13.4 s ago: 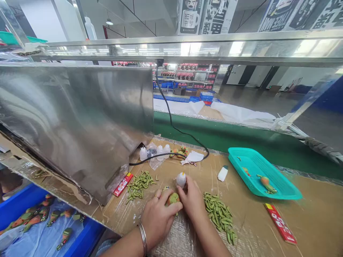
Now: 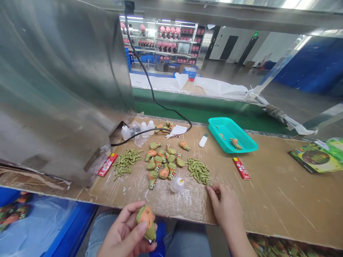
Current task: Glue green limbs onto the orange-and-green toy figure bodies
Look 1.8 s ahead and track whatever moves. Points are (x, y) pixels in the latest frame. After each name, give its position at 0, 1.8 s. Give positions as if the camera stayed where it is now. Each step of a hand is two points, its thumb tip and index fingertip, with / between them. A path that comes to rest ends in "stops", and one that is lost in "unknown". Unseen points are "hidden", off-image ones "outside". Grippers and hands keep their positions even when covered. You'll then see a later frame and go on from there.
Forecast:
left hand: (150, 220)/(144, 204) (146, 230)/(140, 207)
right hand: (206, 184)/(211, 191) (171, 211)/(175, 206)

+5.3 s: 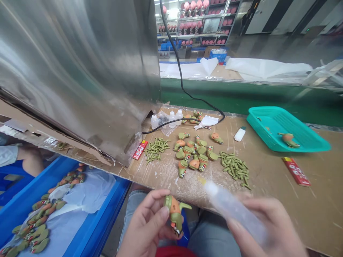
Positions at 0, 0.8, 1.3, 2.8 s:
clear glue bottle with yellow nozzle: (235, 212) (217, 174) stops
orange-and-green toy figure: (174, 213) (132, 204) (129, 203) (159, 230)
small green toy limb: (185, 206) (142, 196) (139, 195) hidden
left hand: (172, 206)/(169, 193) (131, 198)/(132, 189) (127, 196)/(130, 189) (161, 237)/(157, 215)
right hand: (225, 211)/(233, 204) (157, 157)/(157, 155) (147, 164)/(147, 164) unknown

